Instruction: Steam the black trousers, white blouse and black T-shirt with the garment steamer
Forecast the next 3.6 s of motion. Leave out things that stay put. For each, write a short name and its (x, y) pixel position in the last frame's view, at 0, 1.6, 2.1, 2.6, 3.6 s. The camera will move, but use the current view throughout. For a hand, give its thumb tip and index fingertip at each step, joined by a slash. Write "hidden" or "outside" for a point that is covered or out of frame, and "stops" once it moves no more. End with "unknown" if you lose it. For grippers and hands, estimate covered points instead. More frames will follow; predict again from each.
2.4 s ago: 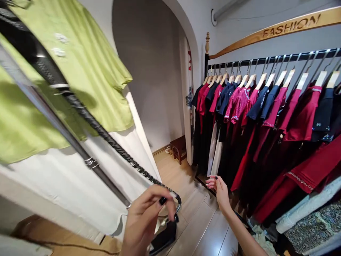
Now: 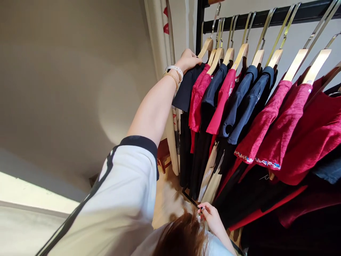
black embroidered T-shirt on wooden hanger: (188, 96) (170, 214) hidden hidden hidden

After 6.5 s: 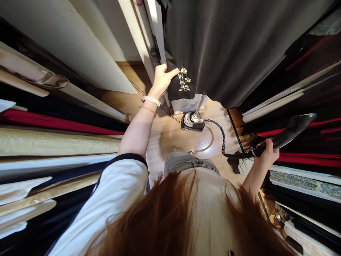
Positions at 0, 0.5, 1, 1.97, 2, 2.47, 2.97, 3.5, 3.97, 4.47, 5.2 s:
black embroidered T-shirt on wooden hanger: (234, 39) (209, 22) outside outside outside outside outside outside outside outside outside
black garment steamer head with hose: (290, 132) (253, 114) (204, 76) (232, 99) (232, 98) (231, 101) (228, 88) outside hidden hidden outside
left hand: (184, 68)/(176, 69) (162, 68)/(153, 74) (157, 77)/(154, 82) outside outside outside outside unknown
right hand: (267, 139)/(269, 141) (230, 125)/(235, 128) (192, 106)/(200, 111) (211, 118)/(215, 125) (210, 117)/(215, 125) (209, 120)/(213, 126) (208, 109)/(213, 117) (182, 56)/(200, 53) outside outside (145, 0)/(168, 9)

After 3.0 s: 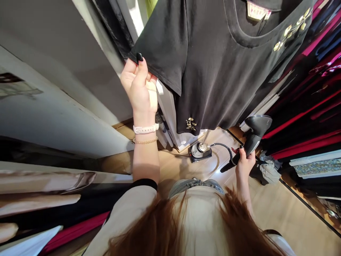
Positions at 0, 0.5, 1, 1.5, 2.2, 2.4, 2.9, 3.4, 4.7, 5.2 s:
black embroidered T-shirt on wooden hanger: (221, 64) (215, 54) (208, 72) (215, 66) (225, 59) (223, 58) (224, 66) (233, 56) (214, 60) (212, 66)
black garment steamer head with hose: (256, 131) (217, 93) (229, 30) (205, 31) (187, 74) (201, 89) (233, 97) (234, 85) (195, 97) (236, 115)
left hand: (145, 54)/(149, 58) (113, 45)/(114, 48) (127, 66)/(129, 77) unknown
right hand: (241, 147)/(244, 149) (218, 124)/(226, 116) (220, 94)/(233, 80) (207, 97)/(218, 82) (196, 109)/(202, 103) (204, 119)/(210, 113) (225, 123)/(228, 123) (222, 114)/(225, 113) (202, 120)/(205, 118) (230, 136)/(233, 136)

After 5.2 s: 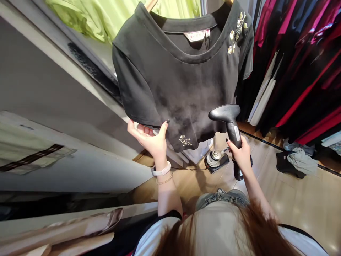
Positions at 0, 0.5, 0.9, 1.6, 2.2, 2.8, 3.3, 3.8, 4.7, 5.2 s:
black embroidered T-shirt on wooden hanger: (186, 85) (202, 83) (188, 84) (179, 84) (185, 86) (187, 86) (181, 86) (185, 86) (181, 94) (191, 93)
black garment steamer head with hose: (227, 118) (228, 121) (209, 109) (179, 113) (178, 114) (180, 121) (216, 115) (245, 117) (213, 94) (208, 101)
left hand: (166, 122)/(142, 116) (185, 125)/(179, 127) (167, 142)/(167, 140) (162, 154)/(165, 156) (184, 156)/(181, 156) (186, 154)/(185, 155) (174, 147)/(174, 149) (172, 149)/(174, 150) (183, 169)/(186, 172) (204, 177)/(204, 177)
right hand: (228, 140)/(232, 139) (226, 143)/(231, 140) (213, 136)/(217, 130) (189, 136)/(194, 130) (188, 138)/(192, 132) (188, 143)/(192, 137) (216, 138)/(221, 136) (236, 141)/(242, 139) (222, 119)/(225, 112) (218, 120)/(221, 113)

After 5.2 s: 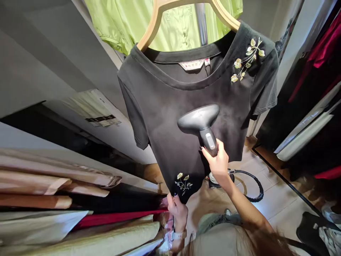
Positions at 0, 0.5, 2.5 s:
black embroidered T-shirt on wooden hanger: (189, 110) (191, 106) (167, 107)
black garment steamer head with hose: (201, 123) (204, 132) (198, 116)
left hand: (175, 194)/(177, 194) (187, 185)/(186, 186) (186, 176)/(186, 181)
right hand: (203, 147)/(213, 139) (206, 154)/(210, 148) (202, 148)/(207, 138)

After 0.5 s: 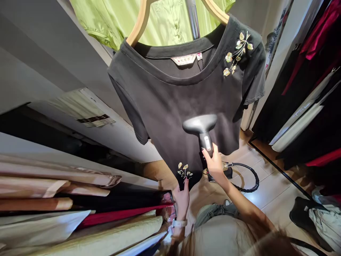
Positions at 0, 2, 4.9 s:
black embroidered T-shirt on wooden hanger: (186, 103) (163, 104) (150, 112)
black garment steamer head with hose: (201, 128) (194, 113) (195, 108)
left hand: (187, 180)/(186, 181) (186, 171)/(186, 176) (161, 191)/(160, 188)
right hand: (204, 149)/(207, 143) (200, 143)/(204, 134) (204, 130)/(206, 126)

